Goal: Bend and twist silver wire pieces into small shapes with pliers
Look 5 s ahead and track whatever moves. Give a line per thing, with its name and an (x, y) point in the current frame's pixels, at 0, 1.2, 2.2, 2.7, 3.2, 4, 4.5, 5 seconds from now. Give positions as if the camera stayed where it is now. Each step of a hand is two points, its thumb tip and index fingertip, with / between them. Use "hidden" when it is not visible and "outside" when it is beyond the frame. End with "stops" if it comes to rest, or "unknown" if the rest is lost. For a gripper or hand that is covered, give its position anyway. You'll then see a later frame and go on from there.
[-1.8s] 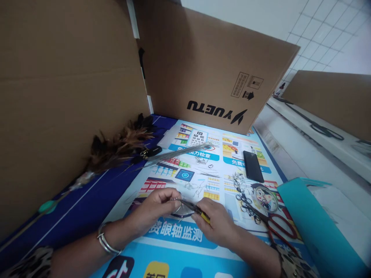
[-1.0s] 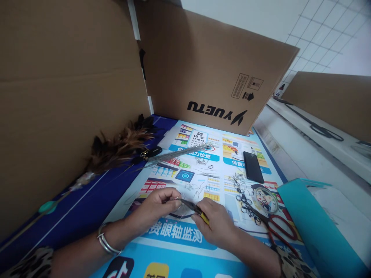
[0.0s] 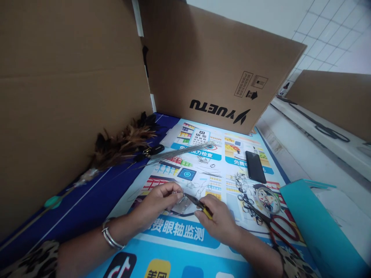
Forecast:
yellow-handled needle-nose pliers: (201, 206) (201, 205) (209, 196) (211, 193) (205, 186) (206, 191) (206, 195) (208, 199)
small bent silver wire piece: (180, 198) (179, 193) (174, 186) (172, 184) (171, 182) (172, 185) (174, 189) (175, 194)
left hand: (182, 193)/(180, 198) (180, 187)/(179, 192) (174, 182)/(174, 187) (171, 180)/(169, 185) (170, 180)/(169, 185) (172, 181)/(173, 184) (174, 186)/(175, 189) (175, 189)/(176, 192)
right hand: (197, 212)/(199, 208) (197, 212)/(198, 207) (206, 201)/(207, 193) (210, 196)/(211, 190) (203, 188)/(207, 185) (202, 194)/(206, 194) (200, 196)/(204, 199) (204, 201)/(209, 199)

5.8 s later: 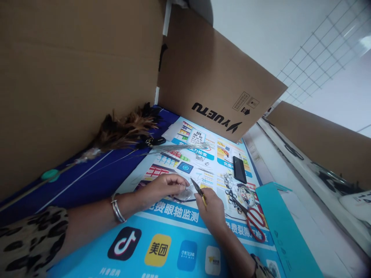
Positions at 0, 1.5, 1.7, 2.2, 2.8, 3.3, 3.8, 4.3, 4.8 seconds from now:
yellow-handled needle-nose pliers: (201, 193) (194, 201) (194, 201) (201, 198) (198, 201) (200, 200) (199, 201) (197, 202) (202, 198)
small bent silver wire piece: (187, 188) (180, 191) (180, 192) (180, 191) (182, 194) (182, 193) (182, 196) (181, 195) (185, 192)
left hand: (185, 187)/(187, 187) (180, 185)/(178, 189) (180, 186)/(178, 189) (181, 188)/(179, 192) (184, 193)/(181, 196) (183, 191)/(182, 193) (184, 193)/(182, 196) (184, 193)/(182, 195) (186, 192)/(183, 193)
right hand: (199, 195)/(199, 195) (191, 204)/(193, 202) (192, 205)/(192, 203) (198, 201)/(200, 198) (194, 203)/(194, 201) (197, 202)/(197, 204) unknown

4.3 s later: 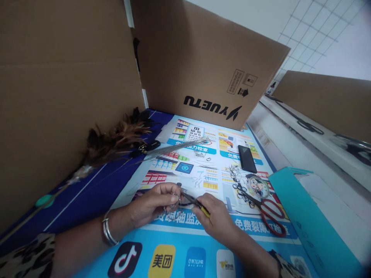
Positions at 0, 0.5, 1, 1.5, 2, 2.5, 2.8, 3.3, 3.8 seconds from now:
yellow-handled needle-nose pliers: (199, 205) (204, 199) (204, 200) (203, 200) (202, 201) (204, 199) (203, 200) stops
small bent silver wire piece: (177, 202) (183, 196) (184, 195) (184, 197) (183, 199) stops
left hand: (179, 198)/(178, 200) (183, 196)/(181, 197) (183, 195)/(184, 193) (184, 195)/(182, 196) (185, 198)/(183, 199) (184, 197)/(185, 195) (185, 198)/(183, 197) stops
right hand: (195, 208)/(196, 206) (200, 201)/(202, 200) (201, 202)/(203, 200) (201, 203)/(203, 201) (201, 204)/(203, 203) (202, 202)/(203, 200) (201, 204)/(203, 202) stops

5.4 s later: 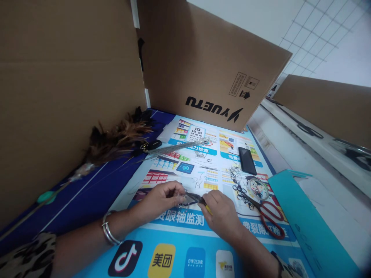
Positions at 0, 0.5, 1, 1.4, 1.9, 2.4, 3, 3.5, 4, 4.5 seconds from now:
left hand: (185, 198)/(182, 197) (180, 199)/(181, 201) stops

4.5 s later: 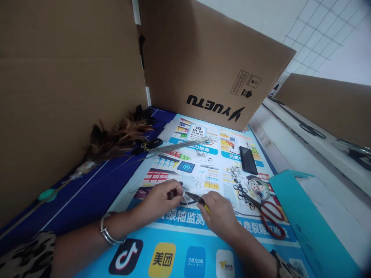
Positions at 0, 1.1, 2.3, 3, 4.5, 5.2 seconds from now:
yellow-handled needle-nose pliers: (202, 202) (202, 200) (202, 201) (202, 200) (209, 201) (190, 185)
small bent silver wire piece: (181, 201) (182, 199) (181, 204) (180, 204) (167, 208) (162, 207)
left hand: (180, 196)/(180, 197) (180, 197)/(183, 199) (182, 198)/(182, 200) (182, 199)/(181, 201) (171, 202)/(170, 202) (167, 203)/(169, 203)
right hand: (200, 205)/(202, 202) (201, 204)/(202, 202) (201, 205)/(202, 202) (201, 204)/(202, 202) (207, 205)/(211, 202) (193, 189)/(195, 187)

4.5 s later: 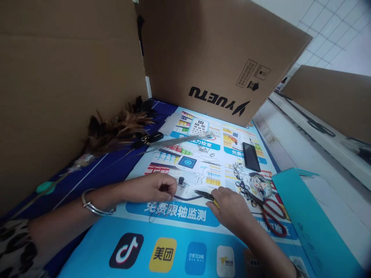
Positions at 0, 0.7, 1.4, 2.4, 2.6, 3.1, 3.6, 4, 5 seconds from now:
yellow-handled needle-nose pliers: (211, 198) (191, 181) (205, 182) (205, 180) (207, 178) (214, 176) (208, 180) (213, 191) (209, 193)
small bent silver wire piece: (168, 204) (163, 203) (158, 204) (174, 191) (185, 182) (198, 170) (191, 175) (184, 183) (191, 194)
left hand: (172, 198)/(171, 198) (168, 199)/(170, 199) (163, 200)/(165, 200) (173, 193)/(172, 192) (184, 185)/(182, 185) (198, 170)/(196, 168) (193, 173)/(192, 174) (187, 177)/(187, 178) (189, 196)/(191, 200)
right hand: (209, 201)/(213, 198) (194, 185)/(197, 183) (202, 185)/(206, 182) (203, 183)/(206, 181) (205, 180)/(209, 179) (213, 179)/(217, 179) (208, 184)/(210, 182) (214, 195)/(217, 194) (210, 197)/(214, 197)

